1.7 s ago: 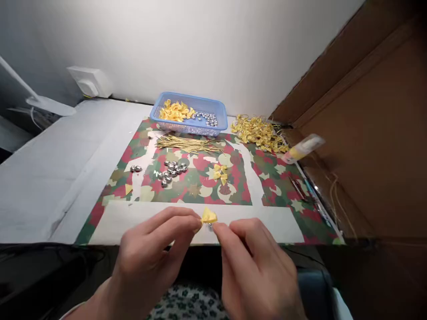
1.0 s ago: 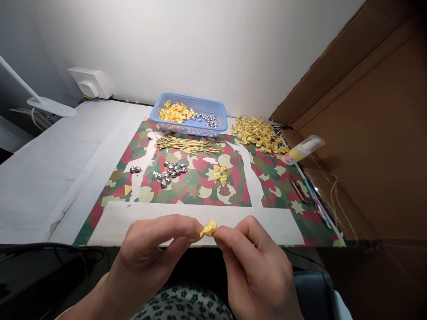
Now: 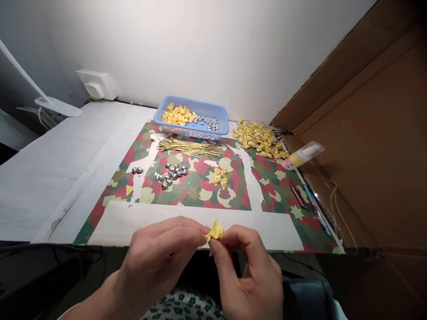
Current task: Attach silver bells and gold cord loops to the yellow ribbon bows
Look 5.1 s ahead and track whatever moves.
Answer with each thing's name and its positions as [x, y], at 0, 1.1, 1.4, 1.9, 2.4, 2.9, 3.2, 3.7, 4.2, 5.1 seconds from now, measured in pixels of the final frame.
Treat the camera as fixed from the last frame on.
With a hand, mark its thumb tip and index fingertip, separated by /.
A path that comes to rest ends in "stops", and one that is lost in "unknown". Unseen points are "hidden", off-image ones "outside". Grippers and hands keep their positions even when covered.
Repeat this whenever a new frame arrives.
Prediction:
yellow ribbon bow with silver bell: [214, 233] [204, 221] [209, 228] [209, 236] [204, 223] [209, 235] [210, 236] [212, 226] [206, 229] [210, 253]
sewing needle with thread: hidden [201, 208] [208, 186] [224, 174] [234, 195] [232, 201] [231, 205] [229, 214] [221, 216] [207, 219]
left hand: [192, 236]/[206, 247] [191, 214]/[194, 207] [200, 220]/[205, 213] [209, 236]/[215, 236] [203, 225]/[210, 218] [212, 236]/[212, 241] [212, 237]/[213, 247] [206, 223]/[216, 222] [210, 234]/[215, 229] [210, 264]/[218, 194]
right hand: [221, 240]/[221, 245] [204, 201]/[206, 213] [204, 189]/[213, 199] [239, 158]/[242, 167] [235, 192]/[234, 191] [215, 226]/[213, 237] [215, 225]/[214, 236] [238, 228]/[229, 219] [214, 224]/[210, 238] [224, 237]/[207, 225]

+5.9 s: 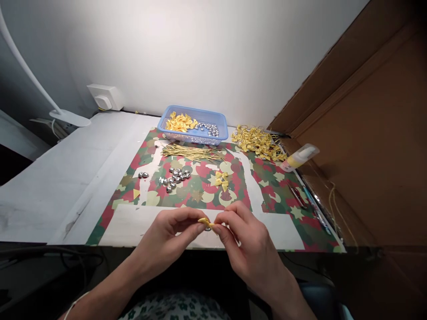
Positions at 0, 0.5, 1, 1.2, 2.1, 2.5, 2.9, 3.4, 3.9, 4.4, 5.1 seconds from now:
yellow ribbon bow with silver bell: [208, 225] [210, 217] [211, 215] [211, 217] [205, 214] stops
gold cord: hidden hidden hidden hidden hidden [200, 148] [201, 144] [208, 223] [211, 233] [210, 247] [206, 254]
sewing needle with thread: [213, 223] [219, 214] [266, 202] [217, 210] [222, 201] [223, 203] [221, 204] [215, 201] hidden hidden [209, 235]
left hand: [208, 224]/[211, 224] [210, 212]/[207, 217] [209, 209]/[206, 217] [209, 211]/[208, 218] [202, 158]/[201, 154] [208, 149]/[207, 145] [197, 138]/[193, 140] [201, 218]/[200, 220] [209, 230]/[205, 236] [212, 234]/[204, 238] [196, 235]/[207, 234]
right hand: [221, 221]/[215, 226] [227, 213]/[220, 219] [265, 200]/[259, 192] [222, 211]/[217, 213] [227, 206]/[223, 203] [229, 206]/[222, 204] [229, 205]/[218, 209] [221, 201]/[214, 202] [225, 229]/[211, 212] [222, 239]/[206, 228] [218, 239]/[210, 244]

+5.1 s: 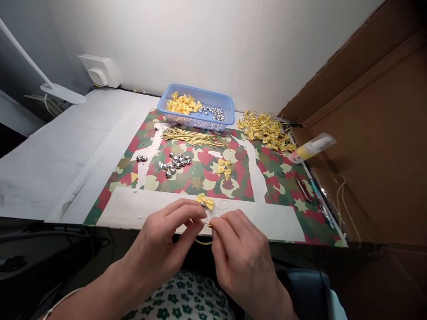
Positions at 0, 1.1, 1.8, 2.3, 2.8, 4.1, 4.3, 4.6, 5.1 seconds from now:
yellow ribbon bow with silver bell: [205, 202] [205, 202] [205, 202] [205, 202] [205, 202] [211, 209] [211, 210] stops
gold cord: [204, 242] [207, 239] [209, 233] [208, 233] [207, 232] [210, 230] stops
left hand: [194, 222]/[206, 222] [197, 222]/[207, 234] [195, 223]/[207, 227] [196, 218]/[206, 227] [197, 215]/[209, 226] [201, 202]/[204, 206] [206, 206]/[211, 207] [204, 206]/[212, 216] [209, 217]/[211, 220]
right hand: [217, 228]/[208, 231] [216, 227]/[210, 222] [222, 224]/[212, 228] [221, 223]/[212, 223] [218, 222]/[211, 225] [222, 215]/[213, 220] [224, 215]/[215, 218] [224, 217]/[214, 220] [223, 217]/[212, 221]

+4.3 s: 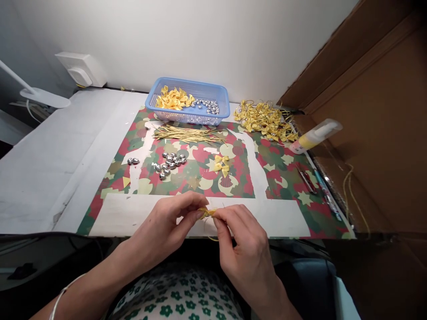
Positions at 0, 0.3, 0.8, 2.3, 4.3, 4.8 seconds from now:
yellow ribbon bow with silver bell: [207, 213] [204, 219] [205, 218] [204, 222] [211, 210] [214, 210]
gold cord: [211, 237] [210, 240] [208, 239] [205, 251] [128, 246] [151, 232]
sewing needle with thread: hidden hidden hidden hidden [188, 247] [214, 219]
left hand: [201, 208]/[207, 209] [199, 210]/[208, 221] [204, 222]/[206, 225] [203, 228]/[203, 227] [207, 206]/[193, 207] [206, 207]/[199, 206]
right hand: [222, 218]/[211, 222] [221, 220]/[210, 224] [219, 221]/[208, 226] [218, 226]/[211, 237] [211, 242]/[193, 243] [225, 223]/[216, 224]

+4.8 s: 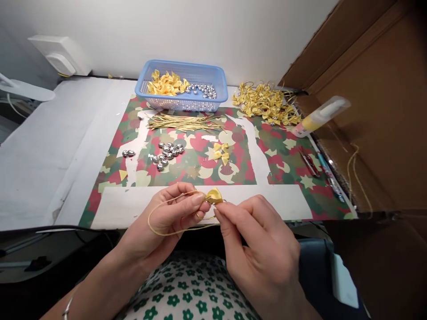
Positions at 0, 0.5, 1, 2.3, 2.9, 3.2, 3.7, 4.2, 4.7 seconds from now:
yellow ribbon bow with silver bell: [213, 197] [213, 198] [214, 199] [216, 207] [215, 207] [217, 210] [215, 215] [216, 216] [210, 217]
gold cord: [149, 222] [149, 223] [150, 224] [153, 234] [152, 239] [153, 240] [157, 244] [165, 262] [162, 275]
left hand: [206, 194]/[198, 194] [205, 197]/[198, 194] [207, 199]/[199, 197] [213, 203]/[202, 207] [209, 207]/[200, 208] [210, 212]/[202, 210] [212, 219]/[202, 214] [218, 219]/[206, 218] [215, 222]/[213, 223]
right hand: [227, 209]/[216, 211] [227, 209]/[217, 215] [229, 208]/[219, 213] [228, 210]/[220, 217] [225, 211]/[224, 217] [223, 212]/[222, 215] [219, 216]/[220, 220] [232, 221]/[218, 218] [230, 220]/[213, 223]

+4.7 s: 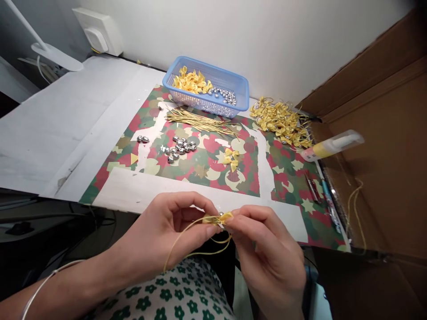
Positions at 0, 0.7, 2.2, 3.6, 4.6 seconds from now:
yellow ribbon bow with silver bell: [220, 219] [219, 210] [204, 210] [207, 227] [233, 255]
gold cord: [167, 264] [174, 245] [207, 227] [213, 241] [225, 281]
sewing needle with thread: hidden [227, 209] [205, 205] [208, 211] [229, 135]
left hand: [226, 224]/[222, 225] [219, 213]/[215, 214] [210, 206]/[207, 205] [219, 222]/[213, 217] [230, 253]/[215, 231]
right hand: [236, 225]/[223, 225] [238, 212]/[227, 213] [224, 204]/[208, 213] [217, 204]/[215, 223] [237, 113]/[241, 128]

